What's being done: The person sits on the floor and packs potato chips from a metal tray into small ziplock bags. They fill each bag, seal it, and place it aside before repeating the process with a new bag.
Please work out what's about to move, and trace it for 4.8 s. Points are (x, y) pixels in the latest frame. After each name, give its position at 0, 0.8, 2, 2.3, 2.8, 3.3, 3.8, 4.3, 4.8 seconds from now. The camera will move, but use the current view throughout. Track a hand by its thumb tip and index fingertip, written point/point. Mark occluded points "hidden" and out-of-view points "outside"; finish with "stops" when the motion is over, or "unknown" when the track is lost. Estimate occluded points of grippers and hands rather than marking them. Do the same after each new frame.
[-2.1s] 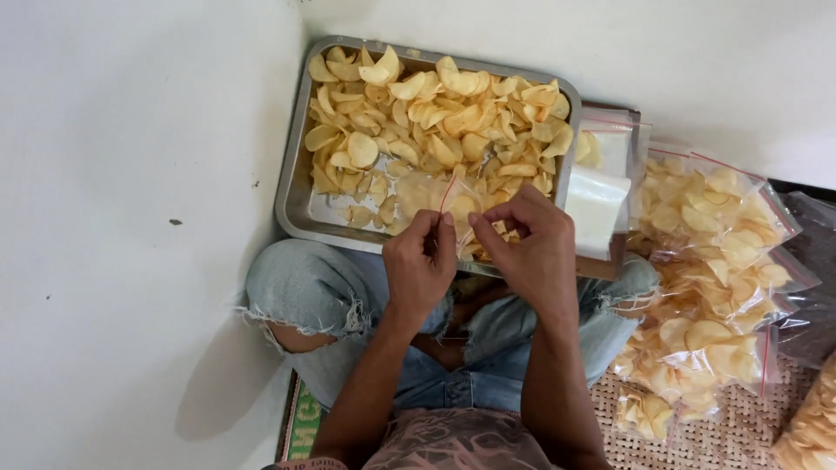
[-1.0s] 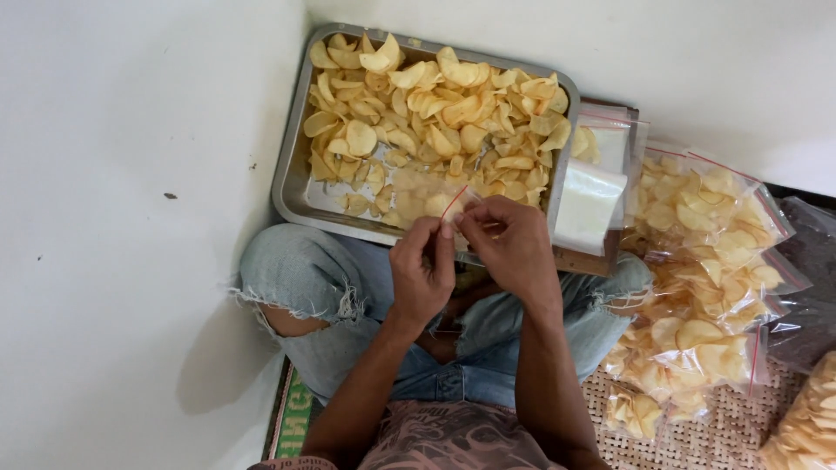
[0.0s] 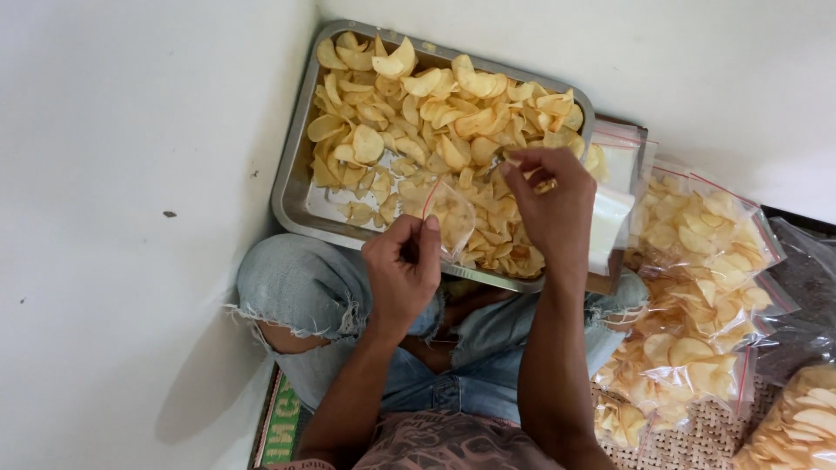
small clear ziplock bag with red seal: (438, 215) (442, 214) (431, 216) (431, 216) (438, 208) (456, 214) (455, 215) (444, 213) (437, 216)
potato chip: hidden (513, 156) (450, 214) (449, 215) hidden hidden hidden hidden hidden
potato chip: hidden hidden hidden hidden hidden hidden (547, 152) (523, 165) (447, 213)
left hand: (428, 217)/(429, 256) (433, 217)/(435, 253) (437, 224)/(439, 256) (434, 223)/(439, 258) (441, 216)/(445, 250) (447, 223)/(443, 255) (444, 221)/(441, 255) (441, 224)/(441, 251) (430, 221)/(441, 252)
right hand: (505, 165)/(513, 157) (494, 154)/(499, 150) (449, 228)/(457, 230) (452, 223)/(457, 227) (459, 218)/(467, 214) (540, 184)/(548, 178) (531, 154)/(546, 144) (535, 167)/(549, 163) (452, 219)/(457, 219)

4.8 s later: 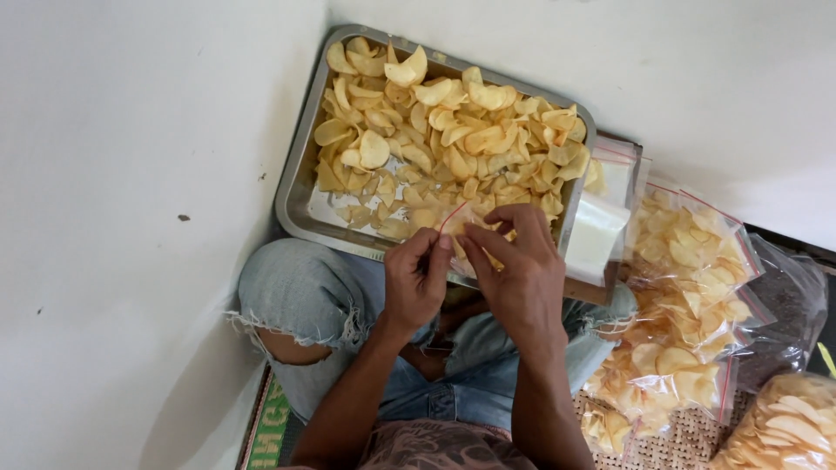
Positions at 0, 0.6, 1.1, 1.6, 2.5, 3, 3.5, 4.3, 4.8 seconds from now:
potato chip: hidden hidden hidden (504, 163) (480, 175) (483, 225) (459, 232) hidden hidden
right hand: (465, 231)/(469, 231) (468, 235)/(470, 235) (518, 174)/(521, 157) (507, 177)/(518, 170) (496, 187)/(507, 187) (496, 244)/(508, 241) (471, 244)/(479, 248) (510, 180)/(507, 163) (506, 192)/(506, 186)

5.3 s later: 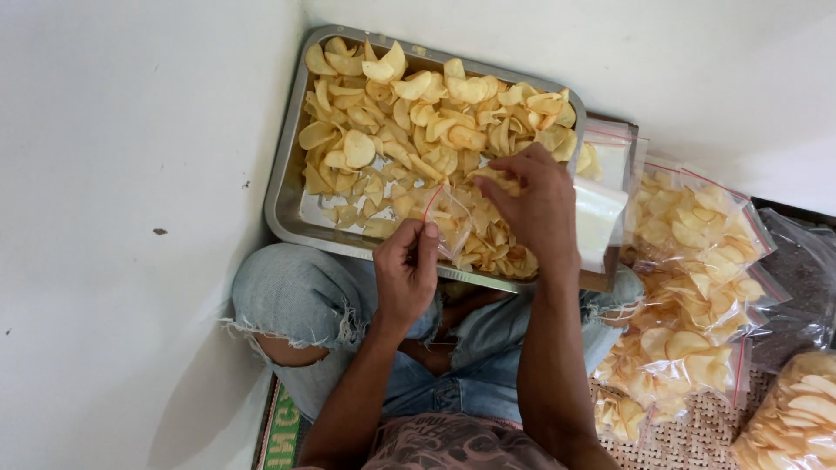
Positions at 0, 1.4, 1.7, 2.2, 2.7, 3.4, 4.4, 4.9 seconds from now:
potato chip: (487, 175) (449, 224) (446, 226) hidden hidden hidden hidden hidden
potato chip: hidden hidden hidden (470, 140) (474, 142) (472, 234) (450, 233) (444, 229)
right hand: (477, 181)/(488, 169) (464, 214)/(462, 220) (463, 216)/(458, 220) (488, 172)/(486, 161) (483, 164)/(484, 161) (488, 247)/(494, 252) (460, 238)/(462, 232) (447, 241)/(447, 239)

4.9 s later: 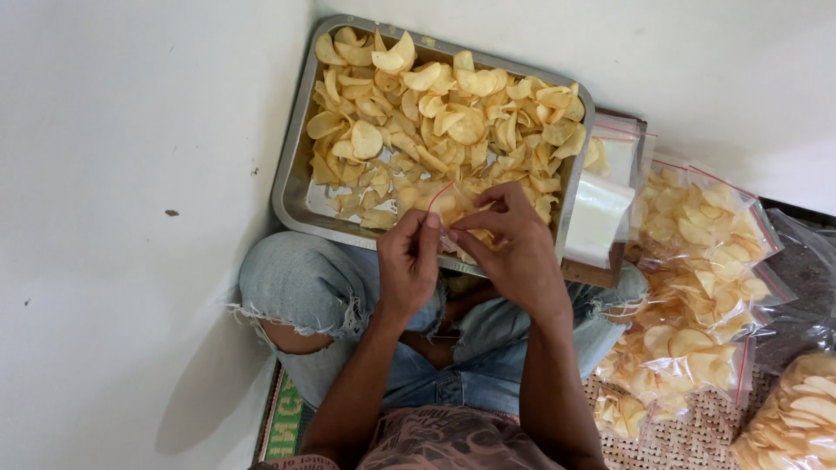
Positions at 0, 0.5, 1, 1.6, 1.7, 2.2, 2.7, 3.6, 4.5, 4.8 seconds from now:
small clear ziplock bag with red seal: (438, 209) (439, 206) (420, 206) (422, 203) (420, 204) (414, 208) (404, 207) (410, 205) (426, 209) (430, 212)
potato chip: hidden hidden hidden (474, 154) (472, 154) (420, 200) hidden hidden hidden hidden
potato chip: hidden hidden hidden hidden hidden hidden hidden (463, 179) (441, 210) (436, 211)
left hand: (433, 214)/(443, 240) (434, 219)/(445, 247) (402, 210)/(416, 238) (405, 210)/(418, 236) (403, 210)/(416, 236) (406, 216)/(418, 245) (389, 211)/(408, 240) (403, 213)/(411, 239) (434, 225)/(441, 257) (423, 223)/(433, 253)
right hand: (454, 231)/(455, 229) (460, 223)/(456, 221) (470, 182)/(475, 176) (453, 178)/(468, 177) (471, 178)/(474, 170) (430, 193)/(427, 188) (416, 201)/(403, 195) (463, 201)/(472, 195) (449, 230)/(452, 227) (451, 227)/(452, 223)

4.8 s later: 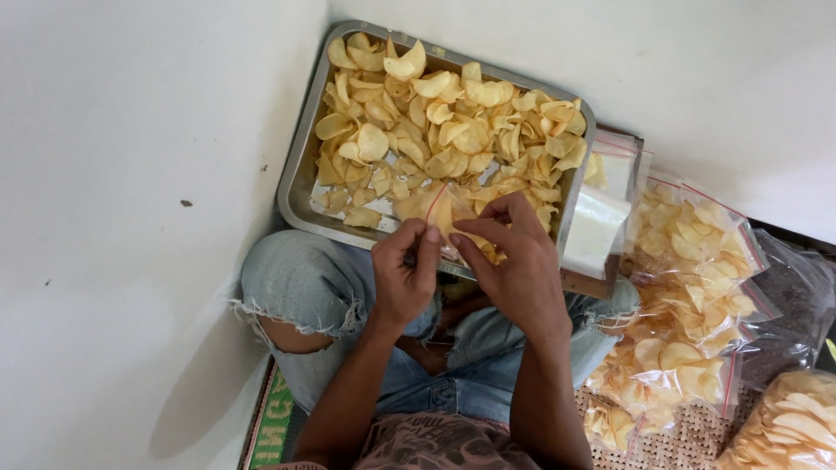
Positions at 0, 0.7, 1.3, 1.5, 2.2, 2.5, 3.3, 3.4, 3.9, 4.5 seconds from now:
small clear ziplock bag with red seal: (438, 215) (432, 208) (434, 209) (434, 208) (435, 209) (435, 210) (437, 214) (441, 217) (473, 231) (524, 301)
potato chip: hidden (446, 159) (442, 163) (444, 164) (431, 164) (429, 166) (455, 228) (460, 232) hidden hidden
left hand: (430, 226)/(438, 255) (421, 214)/(423, 245) (422, 213)/(425, 245) (422, 211)/(426, 243) (424, 213)/(429, 245) (424, 214)/(428, 246) (439, 227)/(442, 257) (454, 234)/(450, 263) (471, 237)/(471, 267) (534, 332)/(515, 269)
right hand: (458, 231)/(459, 226) (479, 198)/(484, 191) (451, 173)/(468, 170) (464, 178)/(472, 181) (445, 173)/(454, 177) (447, 174)/(457, 179) (470, 242)/(473, 240) (475, 249)/(481, 245) (488, 246)/(484, 215) (569, 299)/(568, 291)

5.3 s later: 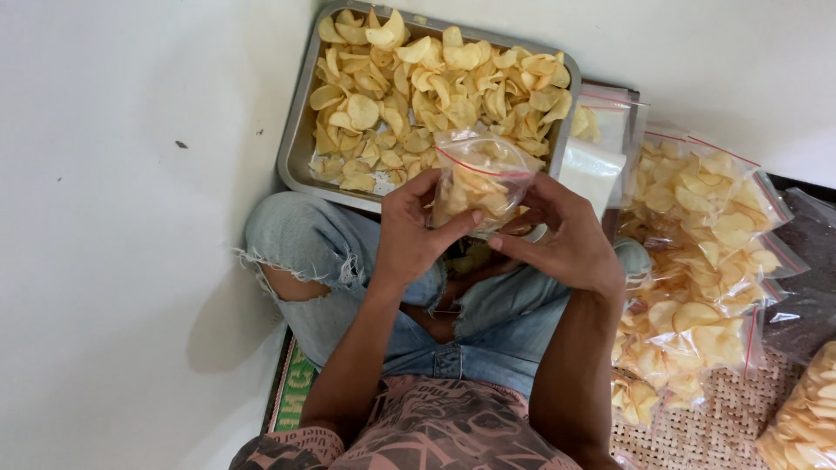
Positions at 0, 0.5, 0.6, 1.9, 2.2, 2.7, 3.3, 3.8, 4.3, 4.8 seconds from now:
small clear ziplock bag with red seal: (481, 183) (482, 185) (486, 191) (409, 171) (396, 164) (415, 180) (433, 187) (439, 187) (434, 191) (440, 204)
left hand: (487, 216)/(467, 176) (490, 220)/(468, 184) (492, 222)/(473, 182) (422, 192)/(393, 155) (405, 184)/(378, 152) (411, 204)/(379, 149) (427, 207)/(405, 154) (430, 207)/(417, 160) (441, 209)/(422, 158) (450, 215)/(434, 177)
right hand: (481, 244)/(492, 189) (482, 230)/(496, 184) (478, 223)/(493, 181) (432, 214)/(449, 197) (436, 196)/(441, 193) (429, 210)/(437, 174) (431, 210)/(439, 170) (439, 216)/(445, 177) (460, 211)/(466, 183) (473, 217)/(468, 202)

